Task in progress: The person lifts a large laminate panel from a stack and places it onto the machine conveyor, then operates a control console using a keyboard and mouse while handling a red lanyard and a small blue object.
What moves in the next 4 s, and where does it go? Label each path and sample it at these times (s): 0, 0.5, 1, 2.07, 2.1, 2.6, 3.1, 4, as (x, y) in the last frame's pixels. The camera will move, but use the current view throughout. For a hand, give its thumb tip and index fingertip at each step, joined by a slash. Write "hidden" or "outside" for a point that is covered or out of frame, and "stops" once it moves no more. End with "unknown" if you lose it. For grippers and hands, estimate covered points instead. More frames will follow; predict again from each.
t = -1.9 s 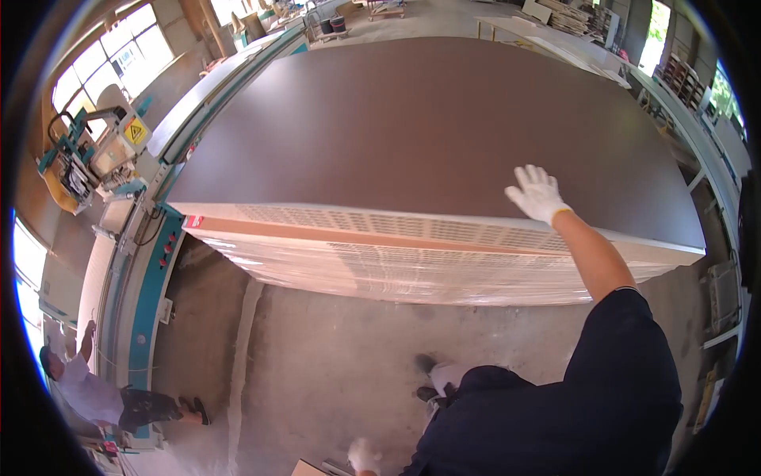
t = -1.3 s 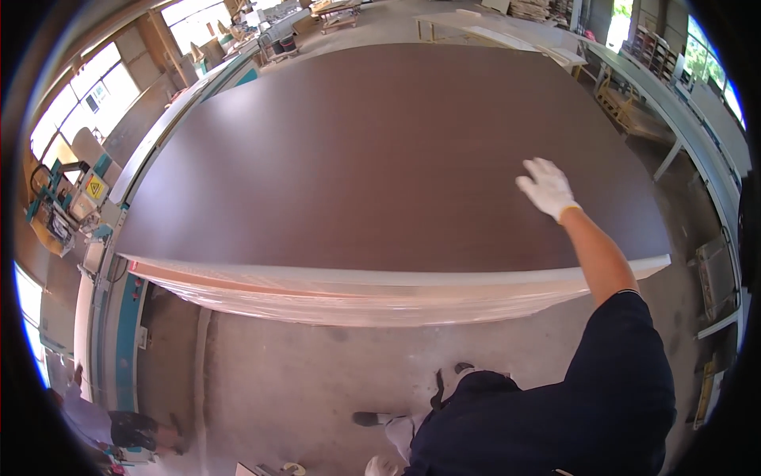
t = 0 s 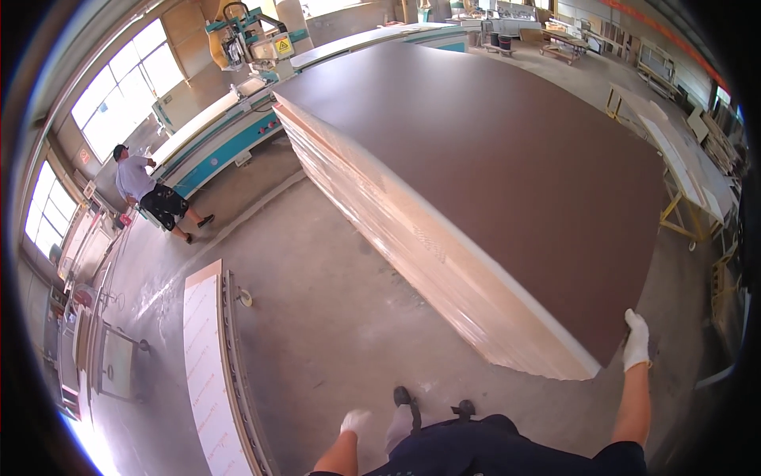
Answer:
large brown laminate panel: (487, 152) (515, 160) (502, 158) (463, 131) (464, 130) (449, 132) (438, 154) (515, 177)
left hand: (368, 427)/(367, 421) (445, 408)/(439, 402) (382, 441)/(380, 439) (420, 432)/(416, 433) (419, 431)/(416, 432) (419, 428)/(416, 428) (421, 424)/(418, 424) (398, 440)/(398, 438)
right hand: (628, 308)/(623, 310) (610, 309)/(605, 308) (611, 304)/(606, 305) (615, 293)/(614, 300) (616, 292)/(615, 300) (612, 297)/(609, 302) (537, 347)/(533, 353) (505, 356)/(495, 374)

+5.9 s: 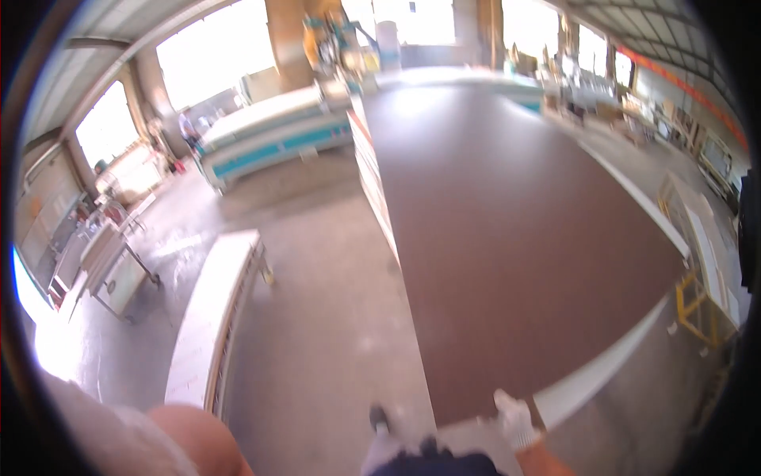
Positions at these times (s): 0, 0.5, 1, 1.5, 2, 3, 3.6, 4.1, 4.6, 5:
large brown laminate panel: (493, 196) (496, 192) (483, 201) (497, 204) (487, 198) (483, 193) (487, 204) (455, 197) (343, 210) (298, 201)
right hand: (494, 399)/(483, 400) (503, 406)/(494, 403) (497, 405)/(486, 401) (481, 400)/(474, 397) (488, 398)/(478, 396) (502, 401)/(492, 396) (493, 407)/(482, 405) (479, 410)/(464, 408) (511, 370)/(503, 358) (389, 379)/(380, 375)

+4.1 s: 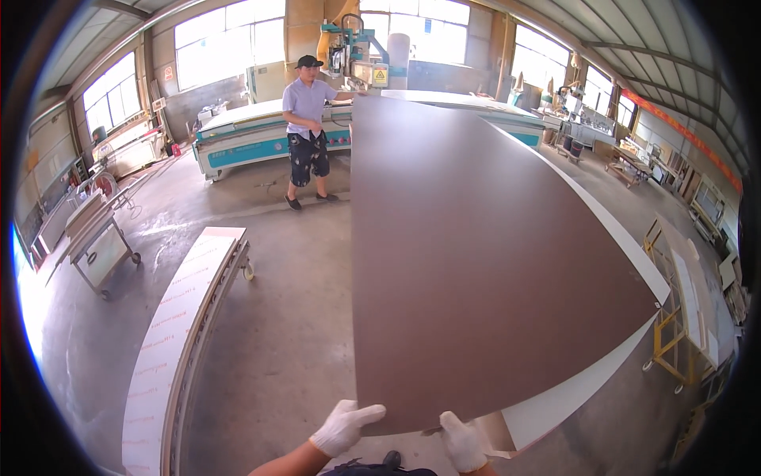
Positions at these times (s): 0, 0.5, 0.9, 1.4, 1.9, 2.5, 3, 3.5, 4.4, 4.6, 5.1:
large brown laminate panel: (449, 208) (341, 204) (300, 190) (268, 182) (234, 177) (217, 174) (218, 168) (178, 172) (202, 140) (198, 142) (194, 131)
left hand: (373, 418)/(380, 413) (192, 380)/(196, 375) (254, 360)/(263, 349) (173, 342)/(179, 334) (165, 340)/(173, 331) (174, 298)/(181, 297) (203, 276)/(204, 274) (173, 201)/(162, 199) (239, 136)/(240, 141) (235, 137)/(236, 141) (234, 120)/(228, 123)
right hand: (447, 417)/(433, 414) (484, 381)/(476, 370) (361, 373)/(353, 370) (469, 325)/(460, 312) (393, 277)/(387, 275) (309, 266)/(305, 268) (312, 226)/(308, 225) (293, 279)/(294, 290) (298, 229)/(299, 238) (294, 225)/(295, 233) (276, 218)/(278, 226)

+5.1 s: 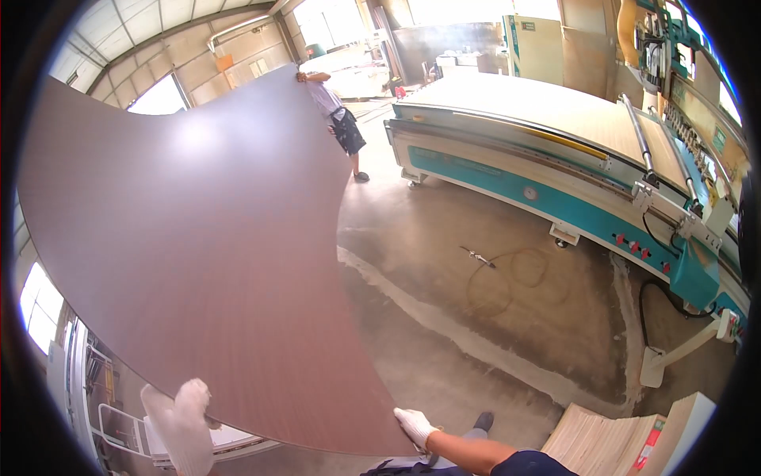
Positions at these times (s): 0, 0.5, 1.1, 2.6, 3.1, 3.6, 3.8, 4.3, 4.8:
large brown laminate panel: (238, 214) (319, 113) (465, 95) (500, 115) (544, 121) (578, 124) (575, 127) (579, 135) (585, 136)
left hand: (190, 384)/(182, 375) (376, 130)/(375, 148) (580, 97)/(572, 83) (438, 169)/(438, 175) (498, 157)/(500, 160) (574, 188)/(576, 191) (572, 197)/(571, 205) (491, 167)/(485, 180) (510, 160)/(510, 169)
right hand: (395, 411)/(391, 420) (414, 354)/(409, 369) (497, 276)/(482, 282) (589, 196)/(579, 197) (621, 191)/(619, 193) (631, 173)/(629, 175) (646, 174)/(645, 174) (674, 234)/(676, 249) (674, 229)/(672, 242)

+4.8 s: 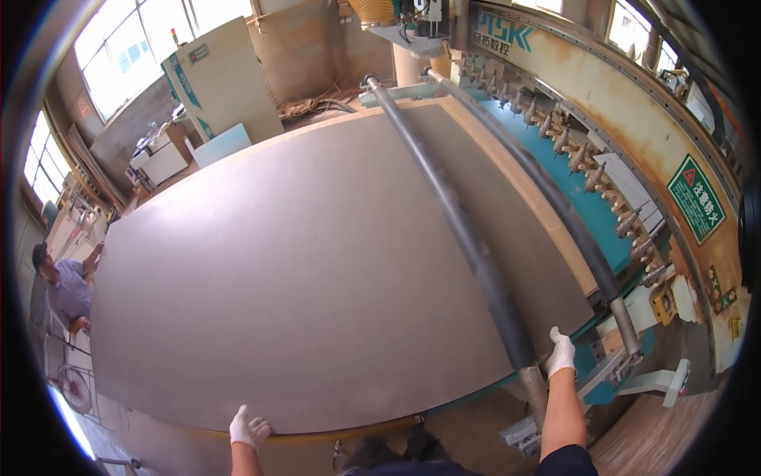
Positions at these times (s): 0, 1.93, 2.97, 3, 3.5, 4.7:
large brown laminate panel: (315, 262) (361, 244) (361, 244) (361, 244) (361, 244) (300, 248)
left hand: (240, 406)/(251, 416) (276, 419)/(275, 420) outside outside outside (234, 415)/(240, 417)
right hand: (556, 326)/(553, 332) (545, 347)/(546, 351) (669, 386)/(676, 381) (673, 388)/(680, 381) (672, 380)/(677, 374) (459, 358)/(457, 361)

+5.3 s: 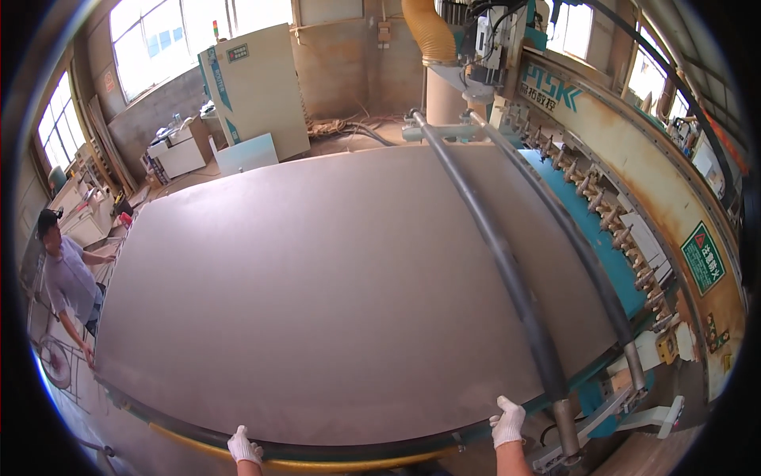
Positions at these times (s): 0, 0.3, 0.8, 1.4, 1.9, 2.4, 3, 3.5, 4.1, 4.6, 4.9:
large brown laminate panel: (333, 274) (337, 268) (286, 282) (244, 286) (249, 285) (241, 291) (190, 296) stops
left hand: (239, 425)/(240, 436) (239, 420)/(247, 428) (249, 424)/(254, 430) (259, 421)/(262, 430) (252, 422)/(233, 427) (268, 400)/(239, 399) outside outside outside (122, 452)/(126, 456) (93, 385)/(96, 387)
right hand: (501, 398)/(501, 402) (508, 387)/(507, 388) (519, 383)/(517, 387) (522, 373)/(515, 379) (518, 379)/(512, 386) (523, 370)/(518, 381) (314, 465)/(320, 471) outside (125, 371)/(128, 359) (115, 378)/(119, 368) (81, 360)/(86, 360)

